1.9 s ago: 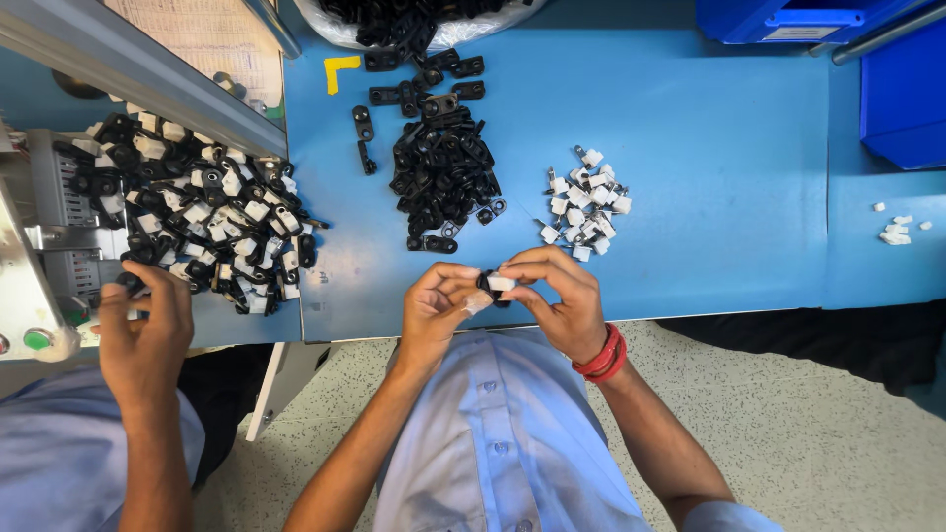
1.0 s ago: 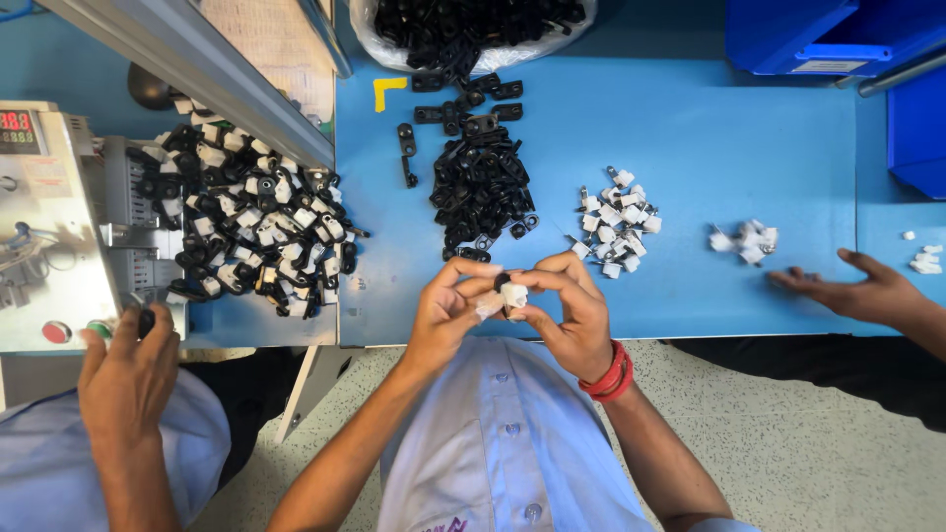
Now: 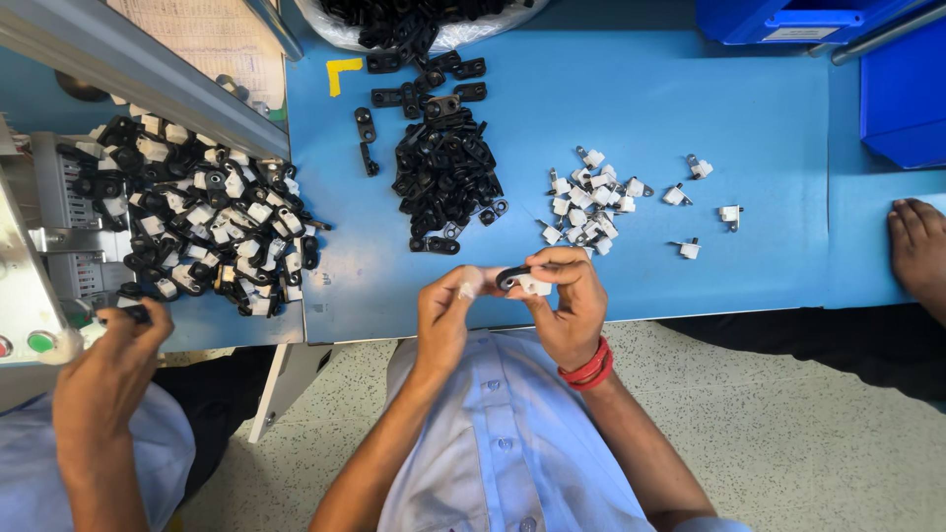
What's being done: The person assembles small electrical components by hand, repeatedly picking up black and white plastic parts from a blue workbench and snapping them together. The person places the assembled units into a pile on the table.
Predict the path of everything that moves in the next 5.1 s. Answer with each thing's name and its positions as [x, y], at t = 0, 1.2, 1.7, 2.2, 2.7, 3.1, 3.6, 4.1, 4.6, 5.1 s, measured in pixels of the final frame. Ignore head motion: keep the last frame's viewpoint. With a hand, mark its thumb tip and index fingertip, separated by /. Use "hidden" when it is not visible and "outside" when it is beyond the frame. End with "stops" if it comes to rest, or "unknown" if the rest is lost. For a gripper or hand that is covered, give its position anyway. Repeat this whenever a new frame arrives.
black and white assembled component: [525, 281] [510, 300] [488, 268] [495, 299] stops
white plastic block with metal tab: [579, 253] [579, 253] [579, 253] [579, 253] [644, 224] [538, 282] [527, 337] [545, 309] [565, 315] [545, 319]
black plastic link: [442, 245] [442, 245] [442, 245] [442, 245] [494, 267] [515, 290] [520, 345] [526, 286] [552, 300] [528, 296]
left hand: [486, 284]/[499, 280] [493, 304]/[498, 272] [446, 283]/[449, 252] [440, 261]/[430, 236] [471, 280]/[469, 254] [495, 308]/[497, 273] [494, 323]/[491, 309] [496, 294]/[511, 284] [511, 298]/[516, 294] [493, 289]/[502, 283]
right hand: [513, 287]/[536, 272] [494, 339]/[516, 292] [496, 281]/[487, 257] [590, 264]/[596, 247] [620, 235]/[630, 221] [523, 287]/[520, 263] [528, 318]/[512, 303] [519, 308]/[535, 281] [526, 306]/[555, 284] [515, 322]/[536, 299]

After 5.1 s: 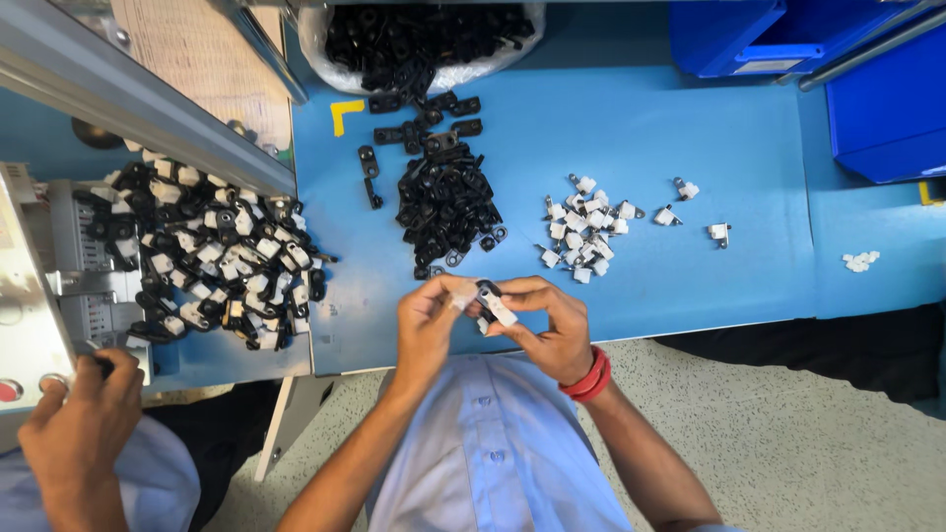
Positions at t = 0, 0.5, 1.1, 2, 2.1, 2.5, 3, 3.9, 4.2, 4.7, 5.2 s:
white plastic block with metal tab: [500, 310] [486, 327] [502, 314] [480, 290] stops
black plastic link: [488, 291] [480, 303] [502, 288] [471, 280] stops
white plastic block with metal tab: [582, 273] [582, 273] [582, 273] [582, 273] [582, 273] [509, 257] [504, 266] [459, 307] [491, 289] [513, 283] [516, 293]
black plastic link: [427, 272] [427, 272] [427, 272] [427, 272] [409, 252] [411, 246] [423, 265] [454, 321] [492, 304] [506, 276] [499, 286]
left hand: [474, 294]/[483, 289] [479, 289]/[482, 297] [482, 303]/[490, 275] [417, 269]/[405, 248] [414, 273]/[403, 251] [420, 265]/[396, 247] [419, 273]/[398, 250] [460, 305]/[487, 322] [483, 321]/[472, 309] [494, 305]/[503, 298] [486, 312]/[495, 302]
right hand: [494, 326]/[514, 302] [480, 345]/[499, 310] [485, 342]/[509, 299] [492, 307]/[484, 281] [513, 278]/[517, 260] [519, 264]/[522, 256] [503, 283]/[511, 258] [493, 318]/[477, 313] [509, 309]/[492, 282] [510, 308]/[518, 285] [507, 302]/[522, 283]

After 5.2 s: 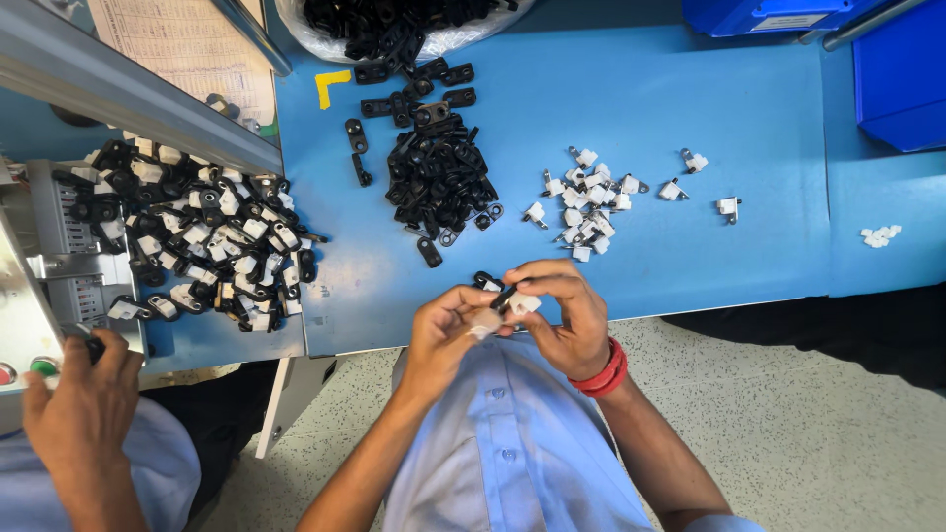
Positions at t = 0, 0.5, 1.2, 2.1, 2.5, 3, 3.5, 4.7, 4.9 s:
white plastic block with metal tab: [523, 304] [520, 307] [506, 333] [501, 307] [497, 306] [495, 283] hidden hidden hidden
black plastic link: [504, 296] [498, 293] [502, 306] [484, 295] [479, 288] [484, 274] hidden hidden hidden
white plastic block with metal tab: [535, 211] [535, 211] [535, 211] [535, 211] [535, 211] [535, 211] [495, 260] [442, 310] [439, 321]
black plastic link: [429, 251] [429, 251] [429, 251] [429, 251] [429, 251] [405, 260] [435, 283] [464, 296] [463, 300]
left hand: [489, 313]/[498, 302] [482, 301]/[489, 288] [493, 328]/[498, 301] [473, 289]/[487, 283] [457, 275]/[463, 285] [429, 279]/[425, 258] [442, 281]/[436, 267] [481, 314]/[473, 300] [481, 311]/[473, 294]
right hand: [511, 305]/[526, 285] [501, 321]/[521, 296] [494, 350]/[513, 312] [491, 327]/[501, 294] [489, 327]/[494, 294] [518, 281]/[499, 275] [500, 268]/[503, 245] [493, 305]/[494, 280] [501, 313]/[501, 279]

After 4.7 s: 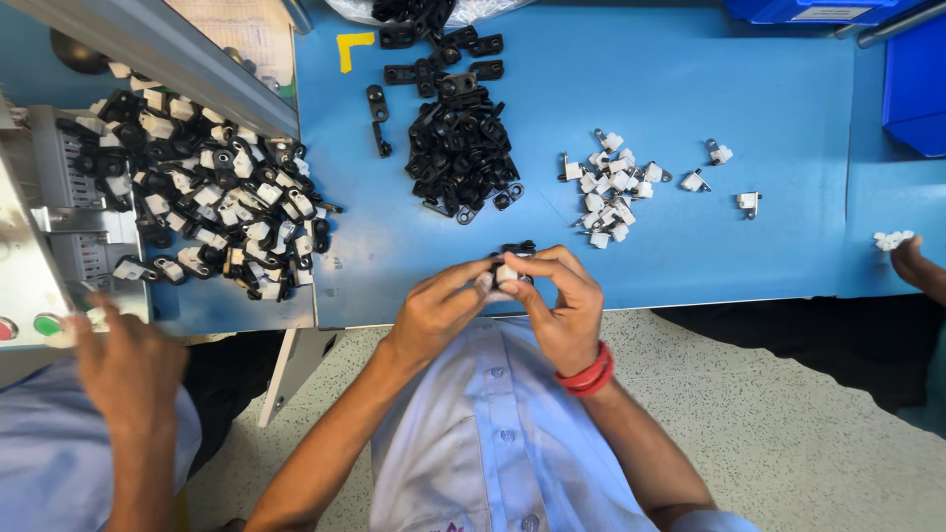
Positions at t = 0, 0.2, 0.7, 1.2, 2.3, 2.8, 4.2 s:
white plastic block with metal tab: [506, 275] [513, 283] [525, 287] [530, 275] [527, 309] [542, 300] hidden
black plastic link: [495, 270] [500, 272] [512, 276] [508, 276] [517, 286] [532, 275] hidden
left hand: [491, 295]/[484, 280] [492, 292]/[485, 274] [479, 294]/[489, 283] [482, 273]/[489, 270] [478, 293]/[503, 275] [496, 296]/[510, 276] [495, 230]/[510, 208]
right hand: [505, 287]/[508, 260] [513, 295]/[517, 260] [511, 293]/[535, 278] [511, 285]/[534, 258] [500, 338]/[523, 301] [502, 329]/[535, 285] [574, 204]/[561, 189]

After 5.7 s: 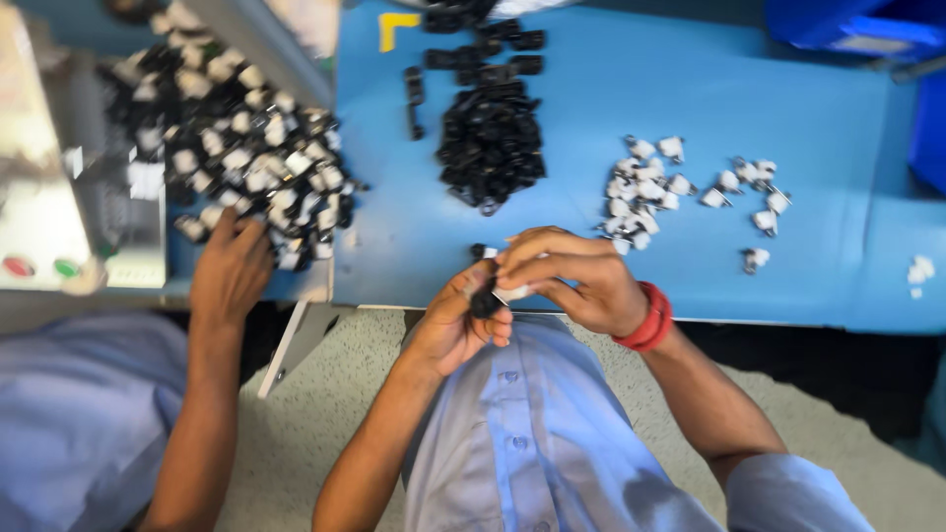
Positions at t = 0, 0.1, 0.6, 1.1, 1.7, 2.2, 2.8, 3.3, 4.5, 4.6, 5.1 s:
white plastic block with metal tab: [511, 293] [506, 300] [517, 277] [574, 260] [611, 248] [576, 270] [578, 265] [559, 198] hidden hidden hidden
black plastic link: [485, 300] [488, 307] [501, 273] [570, 248] [590, 236] [565, 252] [576, 239] [547, 184] hidden hidden hidden
white plastic block with metal tab: [755, 259] [755, 259] [755, 259] [755, 259] [755, 259] [755, 259] [755, 259] [755, 259] [755, 259] [755, 259] [736, 235]
black plastic link: [414, 123] [414, 123] [414, 123] [414, 123] [414, 123] [414, 123] [414, 123] [414, 123] [421, 64] [415, 73] [402, 116]
left hand: [475, 275]/[495, 279] [478, 290]/[487, 283] [494, 287]/[491, 262] [545, 260]/[544, 257] [552, 234]/[567, 238] [551, 241]/[553, 246] [542, 255]/[554, 239] [524, 201]/[535, 178] [427, 62]/[421, 34] [414, 84]/[424, 50] [399, 139]/[405, 100]
right hand: [526, 287]/[513, 278] [514, 297]/[498, 284] [515, 290]/[515, 249] [559, 270]/[591, 252] [593, 245]/[627, 235] [558, 294]/[581, 255] [561, 296]/[587, 254] [558, 212]/[561, 183] [507, 210]/[507, 186] [510, 217]/[510, 202] [761, 206]/[781, 197]

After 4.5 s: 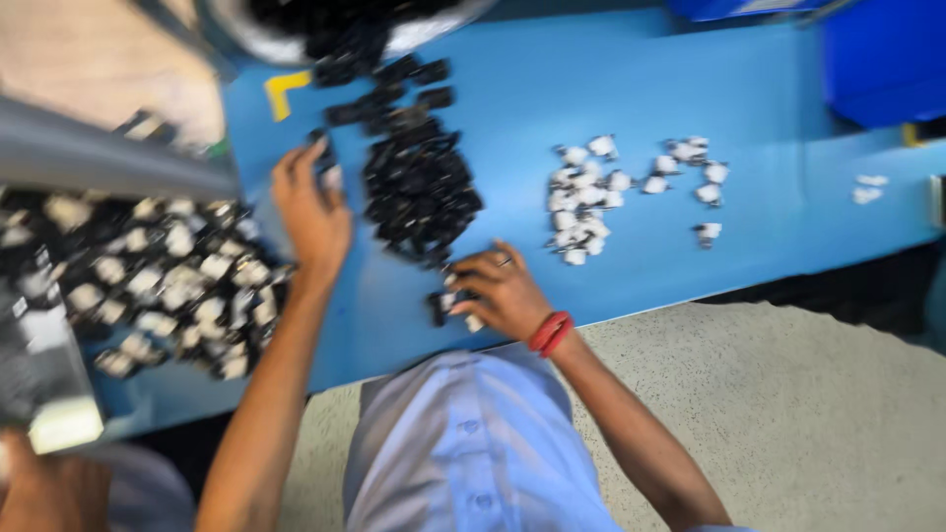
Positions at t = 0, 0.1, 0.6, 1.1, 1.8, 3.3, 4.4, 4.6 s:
white plastic block with metal tab: [708, 232] [708, 232] [685, 232] [556, 279] [478, 344] [526, 343] [536, 386] [524, 390]
black plastic link: [325, 170] [320, 175] [316, 219] [343, 237] [449, 369] [536, 366] [520, 380] [527, 375]
left hand: [331, 169]/[317, 142] [322, 188]/[325, 154] [321, 248]/[317, 206] [336, 253]/[346, 227] [442, 347]/[458, 355] [508, 379]/[516, 362] [511, 396]/[513, 380] [510, 359]/[515, 363]
right hand: [453, 309]/[448, 282] [458, 316]/[455, 300] [704, 238]/[722, 226] [570, 295]/[585, 283] [488, 379]/[492, 366] [547, 388]/[568, 371] [535, 438]/[537, 397] [531, 442]/[539, 394]

